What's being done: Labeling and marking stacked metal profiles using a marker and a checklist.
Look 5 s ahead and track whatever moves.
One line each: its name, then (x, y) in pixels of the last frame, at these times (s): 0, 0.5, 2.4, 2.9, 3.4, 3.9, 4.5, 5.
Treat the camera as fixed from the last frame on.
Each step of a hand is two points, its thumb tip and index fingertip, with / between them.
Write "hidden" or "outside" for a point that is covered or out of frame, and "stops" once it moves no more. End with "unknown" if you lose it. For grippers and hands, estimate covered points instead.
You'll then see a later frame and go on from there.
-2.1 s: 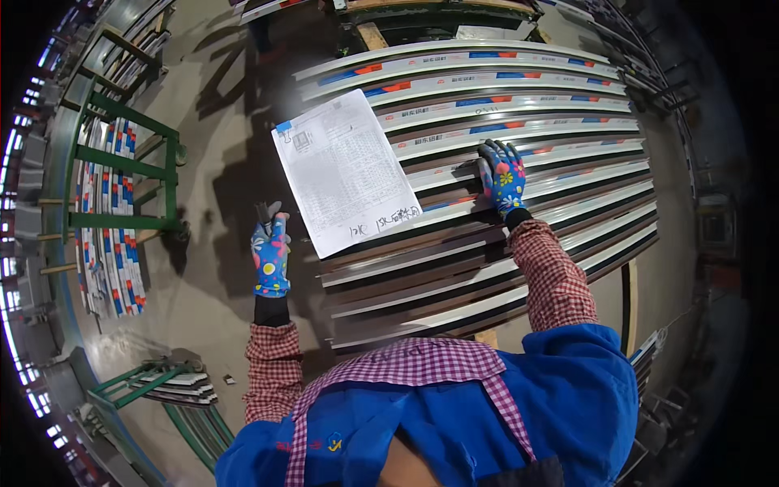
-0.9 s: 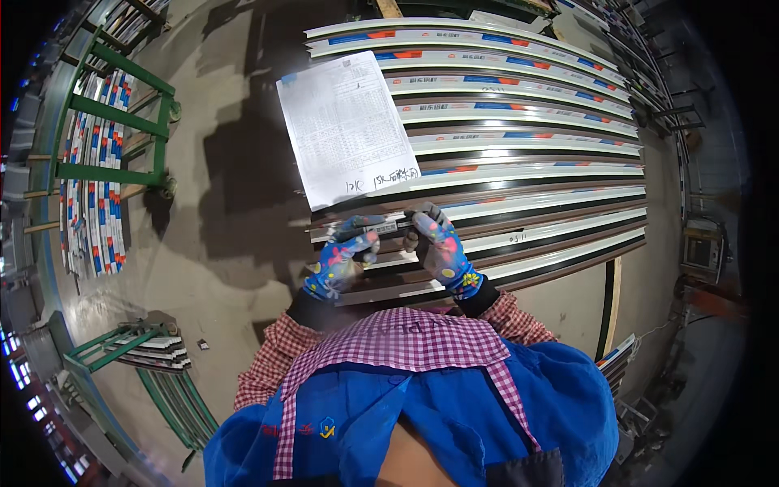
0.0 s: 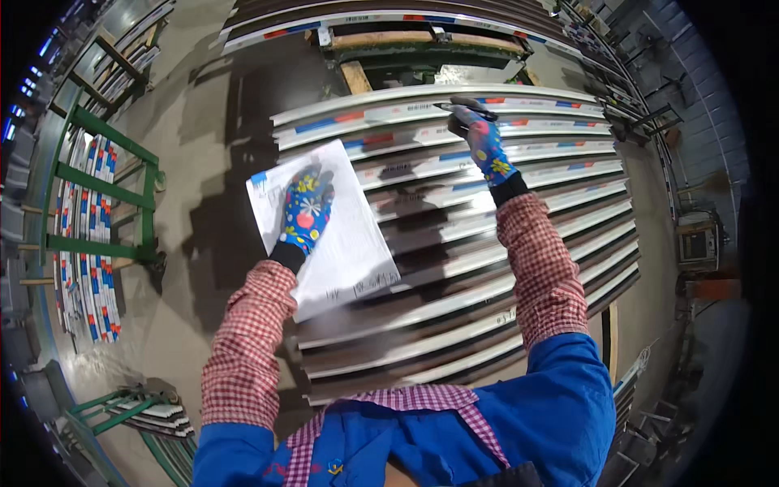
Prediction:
black marker pen: (466, 111) (436, 79) (456, 80) (459, 79) (458, 106) stops
left hand: (327, 194)/(329, 176) (343, 188)/(344, 170) (339, 188)/(343, 169) unknown
right hand: (456, 106)/(452, 100) (418, 78)/(431, 90) (441, 76)/(451, 87) (444, 75)/(453, 86) (443, 100)/(449, 111) (443, 99)/(451, 111) (444, 99)/(451, 110) (451, 99)/(455, 108)

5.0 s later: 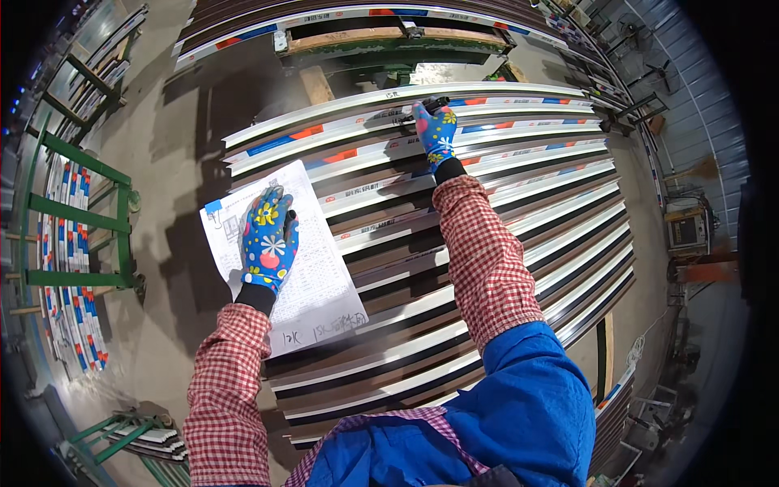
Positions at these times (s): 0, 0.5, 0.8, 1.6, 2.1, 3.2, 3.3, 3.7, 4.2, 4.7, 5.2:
black marker pen: (428, 107) (441, 129) (431, 139) (442, 137) (442, 132) (454, 133) (456, 130) (459, 132) stops
right hand: (413, 103)/(418, 113) (423, 122)/(423, 129) (413, 139)/(419, 140) (427, 132)/(431, 137) (422, 129)/(432, 131) (435, 129)/(437, 131) (435, 128)/(438, 132) (437, 129)/(443, 133) (435, 128)/(442, 131) (441, 125)/(446, 131) (444, 126)/(449, 131)

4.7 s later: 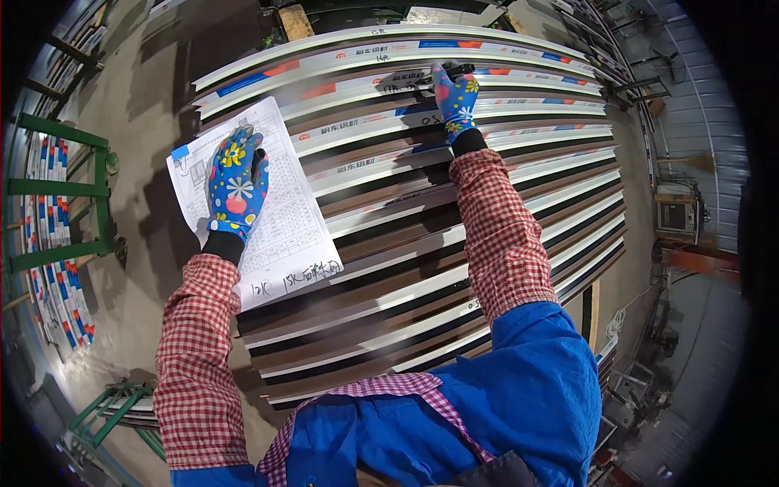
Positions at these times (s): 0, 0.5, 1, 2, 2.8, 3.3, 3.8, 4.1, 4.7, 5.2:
black marker pen: (452, 73) (453, 72) (452, 72) (458, 72) (472, 72) (476, 71) (479, 72) (477, 72) (431, 42) (430, 44)
right hand: (429, 66)/(434, 72) (432, 66)/(437, 73) (436, 65)/(439, 72) (443, 63)/(444, 74) (458, 63)/(460, 74) (459, 63)/(461, 74) (463, 62)/(465, 73) (461, 65)/(463, 71) (411, 35)/(418, 48) (412, 37)/(419, 50)

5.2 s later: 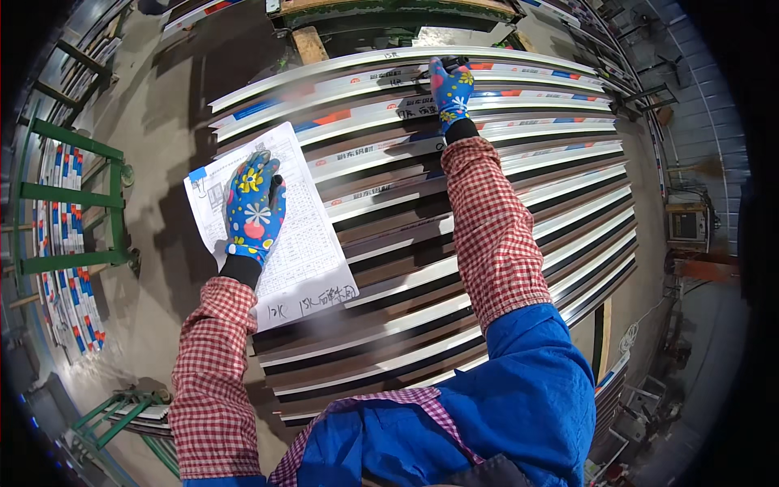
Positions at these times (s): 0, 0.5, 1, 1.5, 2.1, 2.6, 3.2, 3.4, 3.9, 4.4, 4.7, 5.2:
black marker pen: (447, 66) (453, 66) (453, 64) (452, 63) (458, 65) (464, 64) (467, 64) (472, 64) (482, 64) stops
right hand: (429, 59)/(436, 72) (435, 58)/(439, 70) (435, 58)/(446, 73) (435, 56)/(442, 71) (441, 57)/(446, 70) (445, 56)/(450, 69) (445, 56)/(455, 72) (449, 56)/(456, 71) (464, 55)/(468, 70) (459, 55)/(468, 69) (462, 55)/(469, 70) (466, 56)/(471, 68)

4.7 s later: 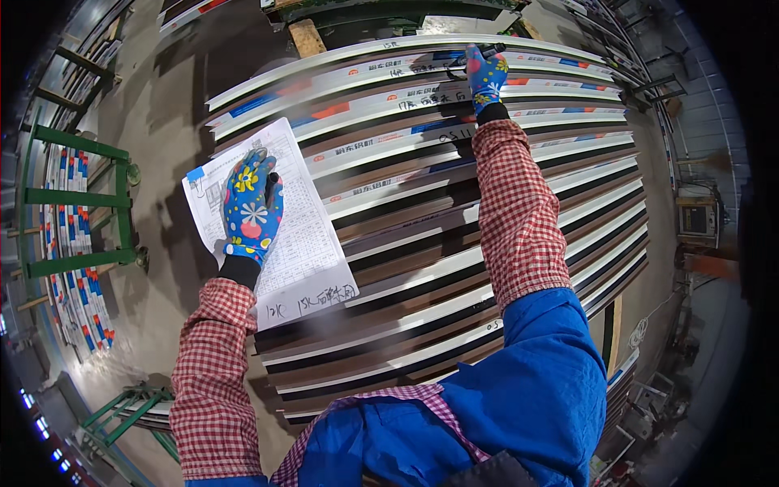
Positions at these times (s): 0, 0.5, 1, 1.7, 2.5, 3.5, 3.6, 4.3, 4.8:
black marker pen: (484, 54) (485, 52) (443, 28) (438, 29) (454, 27) (451, 27) (451, 27) (457, 26) (458, 26)
right hand: (464, 43)/(473, 59) (468, 44)/(474, 56) (426, 22)/(431, 31) (423, 22)/(431, 35) (431, 21)/(436, 32) (433, 21)/(442, 32) (433, 21)/(442, 33) (442, 19)/(448, 32) (443, 20)/(452, 32)

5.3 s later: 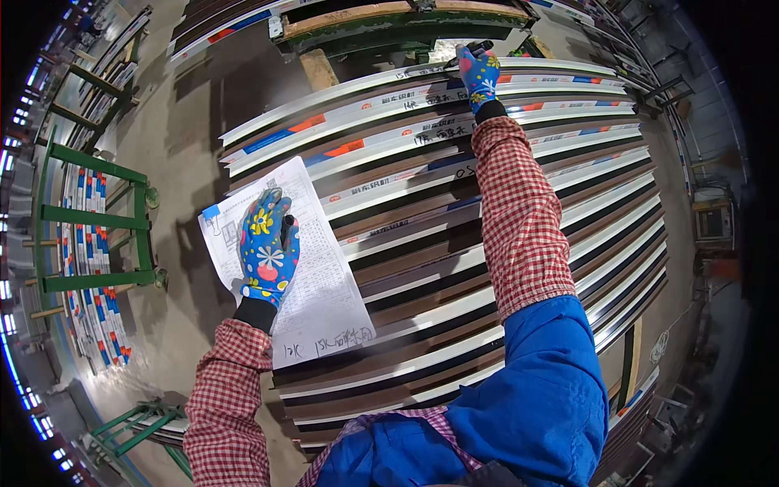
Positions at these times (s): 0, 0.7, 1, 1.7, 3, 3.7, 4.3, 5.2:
black marker pen: (472, 52) (482, 56) (481, 56) (494, 53) (363, 71) (370, 69) (393, 64) (394, 62)
right hand: (456, 45)/(463, 57) (467, 47)/(477, 59) (467, 47)/(476, 59) (475, 41)/(478, 48) (348, 68)/(361, 81) (351, 66)/(365, 78) (368, 61)/(381, 73) (375, 60)/(388, 72)

